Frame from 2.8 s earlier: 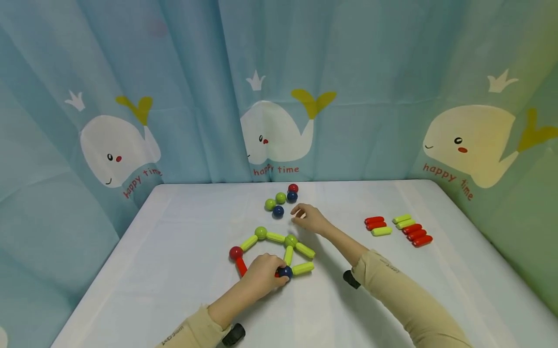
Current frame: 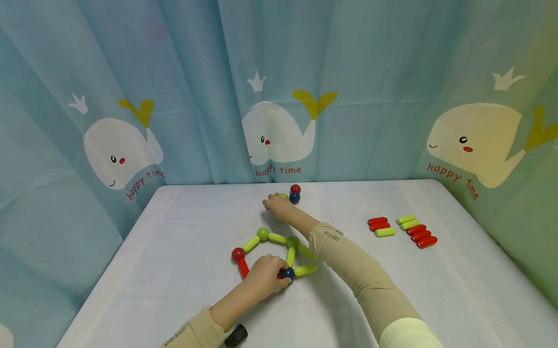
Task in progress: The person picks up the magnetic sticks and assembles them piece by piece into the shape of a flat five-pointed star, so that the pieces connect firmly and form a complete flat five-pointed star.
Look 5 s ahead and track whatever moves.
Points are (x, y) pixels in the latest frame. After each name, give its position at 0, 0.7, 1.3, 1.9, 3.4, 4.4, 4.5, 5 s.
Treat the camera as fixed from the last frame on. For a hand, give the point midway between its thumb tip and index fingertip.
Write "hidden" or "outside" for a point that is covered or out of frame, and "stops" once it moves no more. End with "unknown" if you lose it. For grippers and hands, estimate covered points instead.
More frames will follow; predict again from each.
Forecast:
magnetic stick and ball assembly: (269, 255) (269, 255) (269, 255) (269, 255) (275, 256) (276, 257) (276, 256) (281, 263)
green magnetic ball: hidden (278, 205) (304, 221) (323, 240) (324, 268) (323, 270) (324, 269) (326, 284)
right hand: (280, 210) (286, 207) (311, 222) (331, 241) (330, 267) (328, 266) (327, 264) (326, 262)

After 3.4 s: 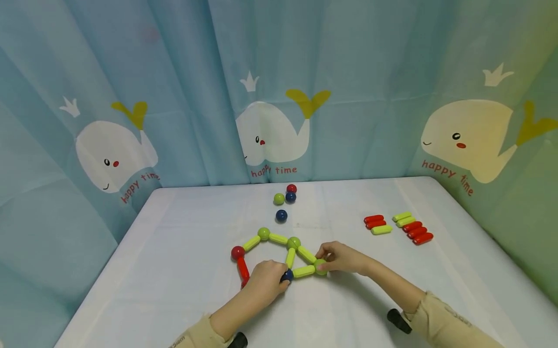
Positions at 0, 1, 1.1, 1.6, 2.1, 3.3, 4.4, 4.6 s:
magnetic stick and ball assembly: (271, 256) (272, 257) (273, 256) (277, 263) (283, 267) (276, 263) stops
green magnetic ball: (321, 267) (320, 269) (321, 268) (323, 283) (312, 309) (265, 310) stops
left hand: (297, 282) (298, 282) (299, 281) (298, 286) (291, 288) (273, 265) (306, 280) (306, 281)
right hand: (327, 266) (324, 265) (324, 263) (323, 260) (333, 258) (393, 233) stops

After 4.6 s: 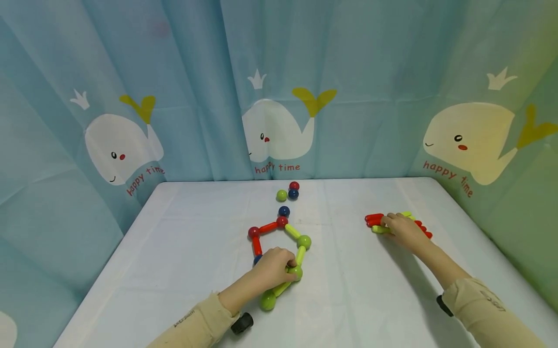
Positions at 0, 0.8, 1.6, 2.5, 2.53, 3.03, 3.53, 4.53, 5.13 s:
lime green magnetic stick: (380, 229) (364, 236) (329, 258) (312, 270) stops
right hand: (395, 233) (377, 239) (338, 259) (322, 271) (322, 271) (342, 255) (393, 221) unknown

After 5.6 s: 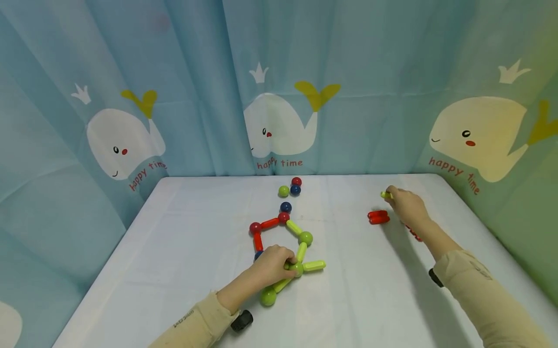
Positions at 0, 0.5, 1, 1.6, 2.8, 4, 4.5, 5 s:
lime green magnetic stick: (388, 195) (363, 207) (342, 225) (322, 242) (312, 242) stops
right hand: (398, 198) (373, 210) (351, 227) (333, 243) (323, 243) (302, 196) (289, 188) (289, 191)

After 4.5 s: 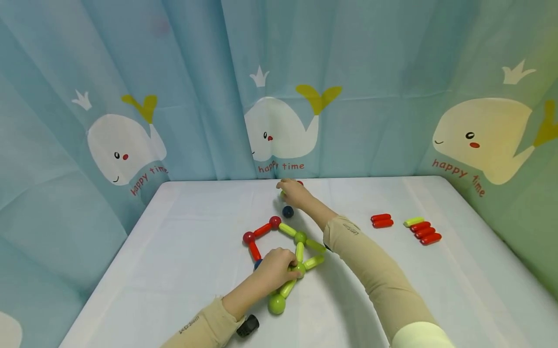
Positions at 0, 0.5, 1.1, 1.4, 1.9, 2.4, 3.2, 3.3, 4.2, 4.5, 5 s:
green magnetic ball: (283, 194) (284, 196) (285, 199) (286, 200) (288, 199) (295, 199) (324, 223) (326, 225) (336, 247) (333, 254) (330, 258)
right hand: (291, 192) (291, 195) (293, 199) (293, 199) (297, 198) (303, 199) (333, 224) (335, 226) (344, 247) (342, 252) (339, 256)

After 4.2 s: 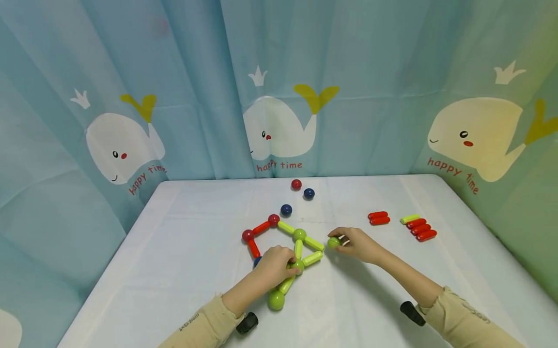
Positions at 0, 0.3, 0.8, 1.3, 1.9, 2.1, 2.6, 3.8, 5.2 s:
green magnetic ball: (276, 302) (276, 302) (276, 302) (276, 302) (274, 304) (268, 311) hidden hidden (241, 268)
lime green magnetic stick: (312, 258) (312, 258) (312, 258) (312, 258) (314, 265) (313, 275) (310, 284) (295, 285) (294, 286)
lime green magnetic stick: (314, 244) (314, 244) (314, 244) (314, 244) (316, 250) (316, 258) (318, 268) (312, 277) (308, 277)
green magnetic ball: (334, 243) (331, 250) (328, 254) (329, 253) (330, 261) (330, 273) (329, 287) (311, 299) (307, 297)
red magnetic stick: (379, 220) (379, 220) (379, 220) (379, 220) (379, 220) (379, 220) (379, 220) (378, 221) (339, 227)
left hand: (308, 270) (308, 271) (309, 270) (310, 271) (308, 279) (306, 282) (302, 289) (292, 278) (324, 258)
right hand: (342, 244) (340, 249) (337, 253) (337, 252) (337, 262) (340, 273) (342, 285) (389, 227) (350, 229)

